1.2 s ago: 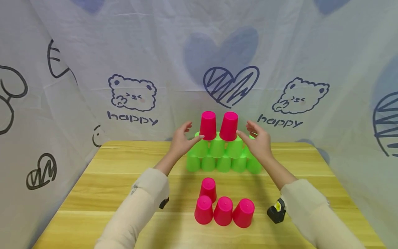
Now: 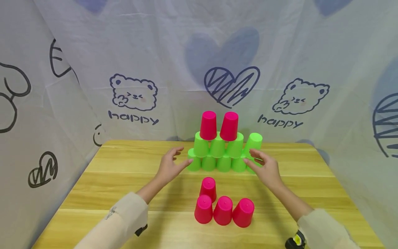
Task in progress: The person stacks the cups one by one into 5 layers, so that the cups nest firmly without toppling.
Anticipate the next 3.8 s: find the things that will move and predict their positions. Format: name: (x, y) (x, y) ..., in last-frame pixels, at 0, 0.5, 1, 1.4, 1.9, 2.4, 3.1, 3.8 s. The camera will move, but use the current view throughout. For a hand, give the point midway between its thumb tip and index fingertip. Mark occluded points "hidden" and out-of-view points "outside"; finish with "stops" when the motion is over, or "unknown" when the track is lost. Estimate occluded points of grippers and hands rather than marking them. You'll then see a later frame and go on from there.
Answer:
left hand: (187, 153) (189, 165) (191, 173) (193, 182) (198, 193) (202, 199) (204, 202) (204, 203)
right hand: (243, 153) (244, 163) (243, 174) (241, 185) (241, 197) (241, 204) (240, 208) (244, 200)

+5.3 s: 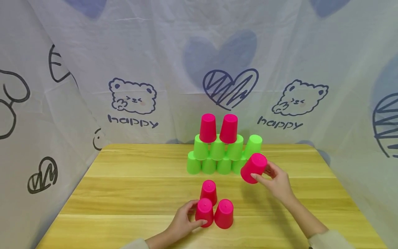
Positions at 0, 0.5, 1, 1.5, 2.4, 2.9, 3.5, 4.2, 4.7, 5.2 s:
pink plastic cup: (254, 169) (253, 156) (254, 144) (251, 135) (250, 129) stops
pink plastic cup: (205, 212) (204, 213) (204, 212) (204, 213) (204, 212) (204, 212) (201, 209) (195, 198) (191, 187) (191, 182)
left hand: (204, 207) (204, 207) (204, 207) (204, 207) (204, 207) (204, 206) (201, 204) (194, 192) (190, 183) (190, 178)
right hand: (251, 166) (250, 155) (250, 143) (249, 134) (247, 128) (247, 127) (256, 133) (252, 154) (247, 164) (243, 175)

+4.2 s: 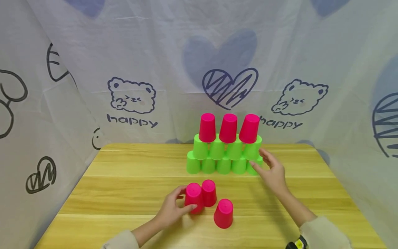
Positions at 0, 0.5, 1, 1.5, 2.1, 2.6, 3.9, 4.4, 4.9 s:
pink plastic cup: (194, 198) (190, 187) (191, 181) (193, 172) (192, 162) (197, 153) (202, 117) (204, 108) (208, 106)
left hand: (194, 192) (189, 182) (190, 177) (191, 169) (190, 160) (193, 151) (199, 118) (201, 108) (205, 106)
right hand: (251, 154) (246, 164) (243, 175) (237, 187) (229, 203) (225, 209) (221, 209) (221, 209) (223, 206)

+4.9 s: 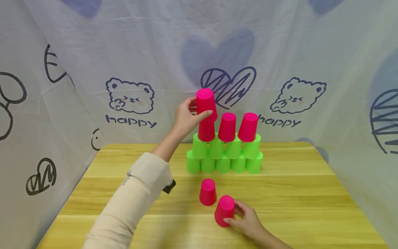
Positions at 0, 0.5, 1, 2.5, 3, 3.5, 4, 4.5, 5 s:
pink plastic cup: (206, 105) (213, 105) (215, 106) stops
pink plastic cup: (225, 211) (228, 203) (233, 184) (249, 132) (252, 117) (251, 108) (248, 105) (245, 102) (243, 103)
left hand: (204, 105) (210, 105) (212, 106) (213, 105) (214, 105) (207, 105) (193, 116) (187, 129) (186, 151)
right hand: (223, 205) (226, 199) (231, 182) (245, 132) (246, 119) (247, 110) (245, 107) (242, 103) (239, 104)

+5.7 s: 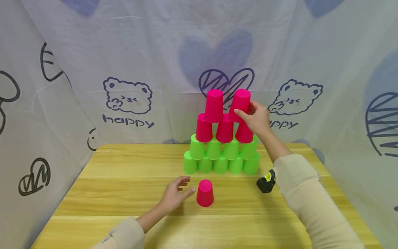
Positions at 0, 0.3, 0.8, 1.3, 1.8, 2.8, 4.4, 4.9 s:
pink plastic cup: (205, 193) (205, 193) (205, 193) (205, 193) (205, 193) (206, 191) (204, 160) (205, 153)
left hand: (192, 179) (194, 184) (196, 189) (199, 190) (202, 190) (204, 188) (202, 159) (203, 153)

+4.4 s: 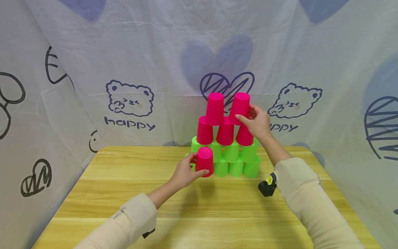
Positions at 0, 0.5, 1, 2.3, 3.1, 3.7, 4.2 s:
pink plastic cup: (205, 162) (205, 154) (206, 148) (215, 115) (227, 82) (230, 80) (231, 88)
left hand: (203, 161) (204, 155) (204, 148) (212, 118) (225, 88) (226, 86) (223, 89)

